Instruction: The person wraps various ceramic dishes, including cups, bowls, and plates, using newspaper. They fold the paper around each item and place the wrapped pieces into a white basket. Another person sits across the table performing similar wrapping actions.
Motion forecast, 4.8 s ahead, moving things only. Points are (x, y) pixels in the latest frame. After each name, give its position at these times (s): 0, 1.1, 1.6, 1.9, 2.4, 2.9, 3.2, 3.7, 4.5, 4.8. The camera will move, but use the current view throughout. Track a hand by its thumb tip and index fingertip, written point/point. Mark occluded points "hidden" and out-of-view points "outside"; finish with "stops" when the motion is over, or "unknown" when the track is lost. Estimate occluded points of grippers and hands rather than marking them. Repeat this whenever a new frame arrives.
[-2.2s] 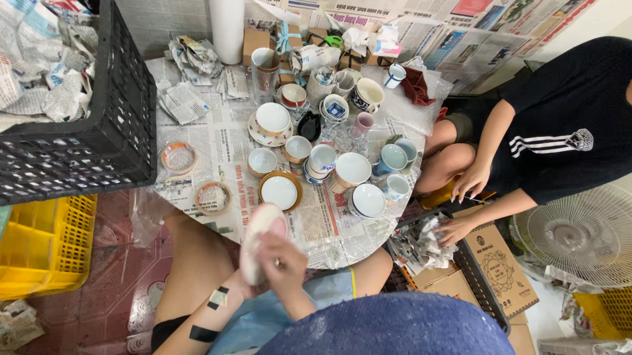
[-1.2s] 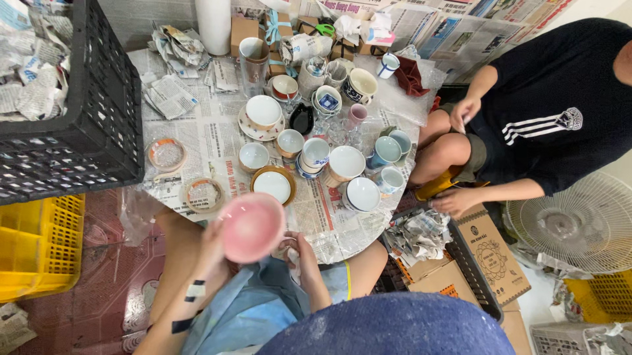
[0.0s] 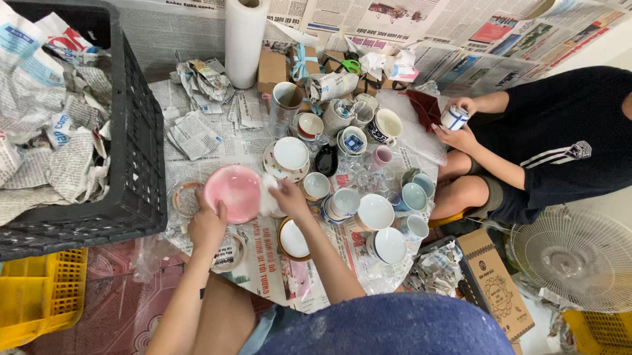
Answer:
pink ceramic plate: (234, 194) (250, 196) stops
white wiping tissue: (270, 193) (239, 158) stops
roll of clear tape: (227, 252) (206, 235) (214, 232) stops
newspaper sheet: hidden hidden hidden hidden outside outside outside outside (313, 300) (319, 281)
left hand: (221, 202)/(194, 191) (230, 246)/(197, 224) (251, 246)/(218, 225) (359, 283)/(357, 258) outside outside outside outside (287, 302)/(288, 289) (291, 306)/(284, 294)
right hand: (270, 190)/(271, 184) (313, 256)/(316, 247) (323, 257)/(319, 251) (380, 315)/(379, 303) outside outside outside outside (348, 306)/(351, 293) (371, 305)/(370, 289)

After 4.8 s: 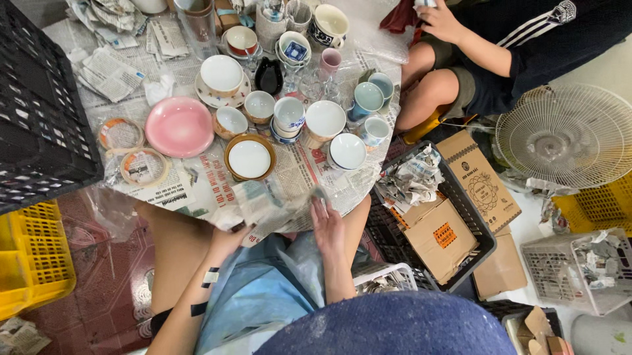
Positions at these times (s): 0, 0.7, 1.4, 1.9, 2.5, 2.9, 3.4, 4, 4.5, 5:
newspaper sheet: (275, 200) (273, 206) (276, 214) (273, 212) (272, 210) (279, 206) (278, 209) (268, 210) (267, 209) (267, 202)
small white dish: (249, 159) (249, 159) (249, 159) (262, 158) (275, 206) (281, 208) (279, 200) hidden hidden hidden
left hand: (251, 227)/(245, 219) (233, 225)/(218, 209) (248, 191)/(248, 182) (272, 162)/(253, 157) (270, 222)/(282, 204) (282, 232)/(289, 211) (272, 225)/(278, 207) (279, 232)/(274, 206) (276, 253)/(271, 206) (271, 211)/(272, 198)
right hand: (327, 211)/(327, 198) (305, 212)/(316, 192) (278, 207)/(289, 185) (275, 205)/(285, 181) (300, 191)/(303, 174) (314, 192)/(314, 180) (308, 206)/(308, 201) (289, 228)/(281, 210) (293, 226)/(284, 216) (279, 206)/(286, 187)

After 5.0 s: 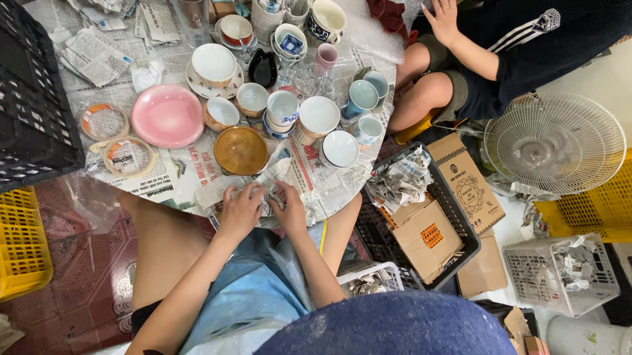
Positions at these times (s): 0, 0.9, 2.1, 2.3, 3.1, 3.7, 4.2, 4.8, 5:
newspaper sheet: (257, 198) (255, 197) (245, 205) (247, 199) (248, 199) (249, 199) (258, 199) stops
left hand: (260, 208)/(262, 194) (258, 204)/(264, 198) (265, 217)/(268, 200) (265, 214)/(271, 197) (251, 226)/(260, 209) (255, 220)/(257, 210) (252, 230)/(253, 212) (247, 220)/(253, 208) (243, 220)/(252, 208)
right hand: (269, 203)/(277, 184) (273, 212)/(272, 201) (275, 207)/(274, 199) (273, 213)/(274, 212) (282, 225)/(273, 216) (270, 228)/(267, 223) (262, 229)/(262, 224) (264, 214)/(285, 190) (272, 199)/(281, 184)

